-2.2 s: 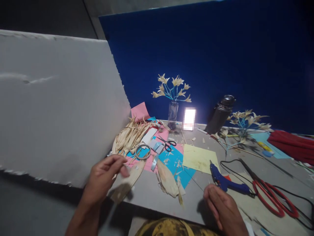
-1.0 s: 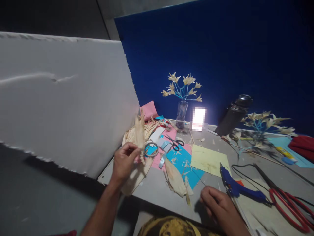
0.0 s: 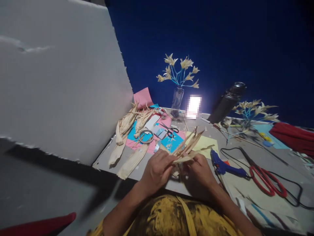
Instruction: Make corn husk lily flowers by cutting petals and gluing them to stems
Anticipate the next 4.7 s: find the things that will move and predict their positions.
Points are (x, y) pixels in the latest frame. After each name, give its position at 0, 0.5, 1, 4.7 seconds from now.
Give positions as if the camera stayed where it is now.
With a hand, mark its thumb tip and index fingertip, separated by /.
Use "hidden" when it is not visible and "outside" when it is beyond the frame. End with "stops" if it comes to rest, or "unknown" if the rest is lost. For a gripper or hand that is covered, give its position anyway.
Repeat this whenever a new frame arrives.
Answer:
dried corn husk: (185, 151) (181, 155) (181, 153) (197, 150)
left hand: (173, 165)/(179, 162) (171, 161)/(175, 160) (181, 160)/(176, 157) (195, 143)/(191, 150)
right hand: (182, 155)/(184, 165) (181, 160)/(178, 166) (183, 157)/(182, 160) (204, 146)/(199, 156)

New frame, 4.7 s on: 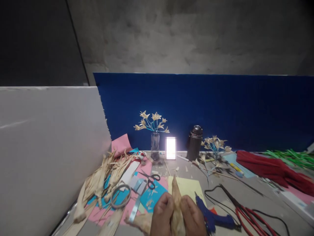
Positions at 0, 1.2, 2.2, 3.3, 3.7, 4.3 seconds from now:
dried corn husk: (177, 206) (179, 197) (181, 200) (181, 209) (174, 191) (175, 203)
left hand: (173, 197)/(172, 208) (176, 176)/(177, 187) (171, 176)/(177, 181) (155, 180)/(151, 189) (173, 186)/(171, 199) (163, 184)/(174, 206)
right hand: (182, 199)/(181, 215) (185, 178)/(187, 193) (190, 184)/(191, 200) (182, 188)/(182, 199) (172, 191)/(173, 207) (179, 190)/(178, 204)

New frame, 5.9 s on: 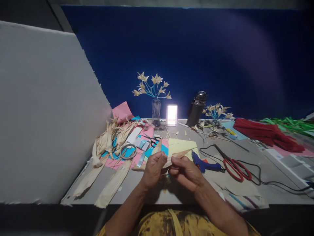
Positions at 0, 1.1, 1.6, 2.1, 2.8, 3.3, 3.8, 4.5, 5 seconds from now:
dried corn husk: (173, 159) (171, 162) (175, 166) (172, 165) (173, 167) (176, 165) (170, 182) (172, 173) (165, 170)
left hand: (168, 155)/(164, 164) (169, 168)/(164, 170) (167, 172)/(168, 177) (165, 172)/(164, 175) (166, 173)/(167, 177) (170, 173)/(167, 177) (168, 183)/(166, 187) (166, 177)/(165, 182) (160, 176)/(160, 181)
right hand: (173, 159)/(175, 159) (179, 155)/(178, 158) (173, 166)/(174, 174) (172, 163)/(174, 169) (170, 168)/(172, 171) (168, 170)/(170, 174) (173, 177)/(175, 181) (175, 169)/(173, 172) (166, 170)/(167, 171)

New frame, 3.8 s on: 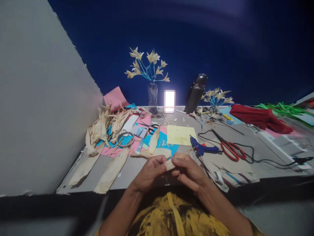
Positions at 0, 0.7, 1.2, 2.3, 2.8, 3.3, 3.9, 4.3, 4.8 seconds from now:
dried corn husk: (171, 165) (172, 156) (165, 154) (175, 149) (173, 154) (145, 144) (118, 153) (122, 154) (133, 140)
small black scissors: (150, 127) (150, 127) (150, 127) (150, 127) (150, 127) (150, 127) (148, 127) (149, 121) (186, 150)
left hand: (169, 166)/(166, 170) (167, 160)/(165, 165) (159, 160)/(160, 165) (170, 155)/(167, 160) (162, 161)/(163, 164) (132, 154)/(131, 154) (105, 165)/(103, 171) (107, 163)/(108, 162) (117, 148)/(116, 147)
right hand: (173, 160)/(176, 164) (175, 152)/(173, 155) (166, 154)/(166, 155) (171, 153)/(170, 154) (171, 154)/(169, 152) (169, 166)/(170, 168) (150, 128)/(151, 124) (153, 121)/(154, 118) (191, 163)/(182, 164)

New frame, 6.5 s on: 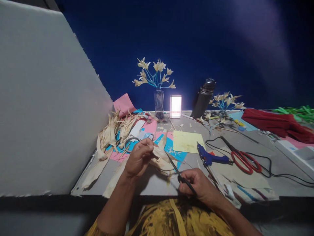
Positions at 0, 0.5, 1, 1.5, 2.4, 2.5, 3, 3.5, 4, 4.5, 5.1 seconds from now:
dried corn husk: (161, 154) (161, 155) (161, 156) (178, 156) (169, 161) (170, 158) (175, 157) (171, 158) (165, 165) (164, 165) (159, 162)
small black scissors: (178, 173) (178, 174) (178, 177) (192, 150) (185, 155) (186, 156) (188, 157) (180, 160) (176, 177) (175, 179) (178, 182)
left hand: (155, 148)/(152, 149) (161, 150)/(158, 151) (161, 151)/(158, 151) (171, 158)/(169, 158) (170, 162)/(166, 163) (171, 160)/(167, 162) (177, 164)/(177, 162) (171, 160)/(167, 162) (167, 160)/(162, 158) (166, 166)/(160, 153) (162, 158)/(163, 153)
right hand: (177, 190)/(187, 193) (177, 190)/(184, 193) (175, 191)/(184, 196) (178, 158)/(180, 155) (178, 162)/(178, 162) (178, 164)/(177, 162) (175, 167)/(178, 163) (170, 171)/(174, 170) (176, 192)/(177, 194) (175, 194)/(181, 195) (176, 194)/(187, 193)

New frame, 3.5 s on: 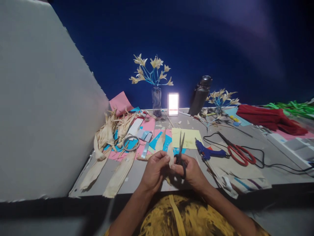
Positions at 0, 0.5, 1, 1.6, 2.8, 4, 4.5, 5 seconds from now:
dried corn husk: (171, 154) (166, 161) (164, 161) (160, 158) (173, 152) (172, 156) (170, 154) (168, 155)
small black scissors: (180, 155) (178, 171) (176, 174) (178, 176) (188, 148) (186, 149) (179, 155) (175, 164)
left hand: (172, 156)/(167, 158) (168, 156)/(162, 154) (167, 162)/(160, 149) (163, 154)/(163, 150) (174, 153)/(171, 155) (175, 154)/(170, 159) (172, 155)/(168, 156) (169, 154)/(166, 156)
right hand: (171, 166)/(175, 165) (177, 186)/(178, 188) (176, 188)/(182, 189) (177, 188)/(187, 187) (175, 156)/(178, 152) (174, 159)/(177, 157) (171, 164)/(174, 166) (173, 175)/(177, 182)

